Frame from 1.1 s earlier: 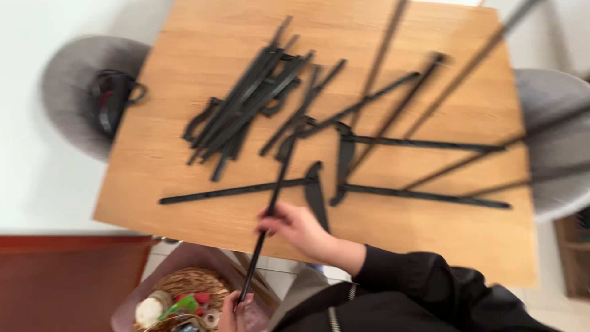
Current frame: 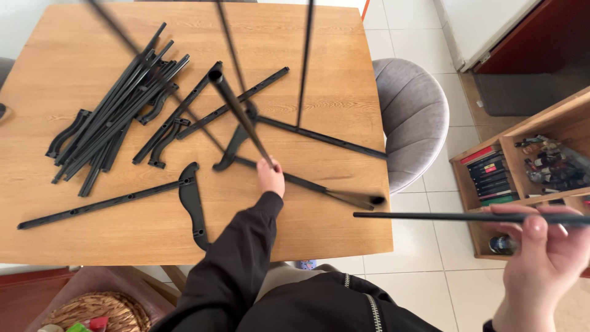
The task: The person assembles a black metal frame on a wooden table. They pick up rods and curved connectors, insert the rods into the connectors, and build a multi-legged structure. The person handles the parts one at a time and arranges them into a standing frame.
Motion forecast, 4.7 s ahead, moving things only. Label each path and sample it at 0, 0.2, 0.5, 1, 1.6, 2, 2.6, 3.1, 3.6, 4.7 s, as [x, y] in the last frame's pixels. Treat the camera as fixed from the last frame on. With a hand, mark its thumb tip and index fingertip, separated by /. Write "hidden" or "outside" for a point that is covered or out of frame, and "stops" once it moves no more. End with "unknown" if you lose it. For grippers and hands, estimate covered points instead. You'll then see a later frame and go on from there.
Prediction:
long black round rod: [470, 218] [479, 198] [454, 150] [416, 106] [351, 106] [326, 106] [315, 109] [315, 95] [313, 106] [261, 151]
black frame with upright rods: [272, 152] [284, 135] [280, 128] [267, 140] [249, 142] [244, 143] [252, 142] [253, 140] [251, 139] [232, 130]
black bar with holes: [177, 113] [177, 113] [177, 113] [177, 113] [177, 113] [177, 113] [177, 113] [177, 113] [177, 113] [156, 107]
left hand: [275, 160]/[276, 164] [278, 148]/[277, 150] [257, 158]/[245, 145] [282, 211]/[260, 193] [249, 211]/[237, 193] [270, 211]/[262, 206] [312, 214]/[303, 218] [310, 213]/[300, 219] [311, 214]/[300, 225] [141, 149]/[136, 142]
right hand: [535, 215]/[540, 214] [509, 191]/[519, 189] [432, 152]/[443, 145] [377, 126]/[384, 118] [318, 138]/[322, 129] [301, 150]/[301, 139] [286, 155]/[291, 144] [302, 122]/[291, 127] [298, 122]/[294, 126] [182, 224]/[184, 216]

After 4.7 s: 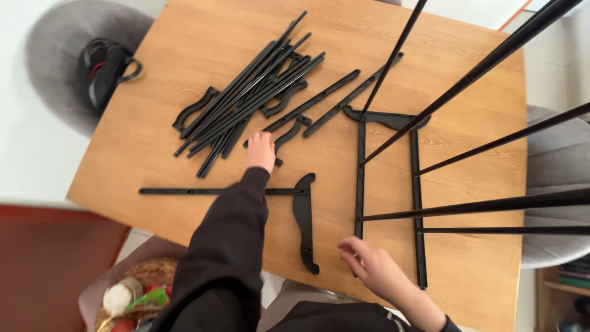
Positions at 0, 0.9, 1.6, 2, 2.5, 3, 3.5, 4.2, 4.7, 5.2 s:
black frame with upright rods: [389, 166] [389, 166] [389, 166] [389, 166] [389, 166] [405, 163] [400, 156] [404, 153] stops
black bar with curved foot attached: [269, 192] [269, 192] [269, 192] [269, 192] [269, 192] [269, 192] [268, 181] [263, 182] [221, 156] [225, 141]
black bar with holes: [353, 95] [353, 95] [353, 95] [353, 95] [353, 95] [353, 95] [353, 95] [353, 95] [356, 86] [323, 84]
black bar with holes: [304, 108] [285, 105] [289, 121] stops
left hand: [274, 144]/[272, 137] [252, 152]/[247, 142] [215, 146]/[207, 135] [214, 145]/[209, 139] [218, 149]/[213, 143] [333, 178]/[332, 164] [258, 190]/[259, 170] [274, 185]/[273, 178] [247, 169]/[252, 156] [265, 159]/[262, 156]
right hand: [343, 255]/[342, 245] [340, 254]/[340, 249] [335, 253]/[334, 246] [322, 270]/[322, 263] [333, 265]/[334, 257] [367, 220]/[384, 213] [365, 235]/[382, 230] [366, 223]/[377, 228] [323, 103]/[330, 119] [323, 138]/[326, 138]

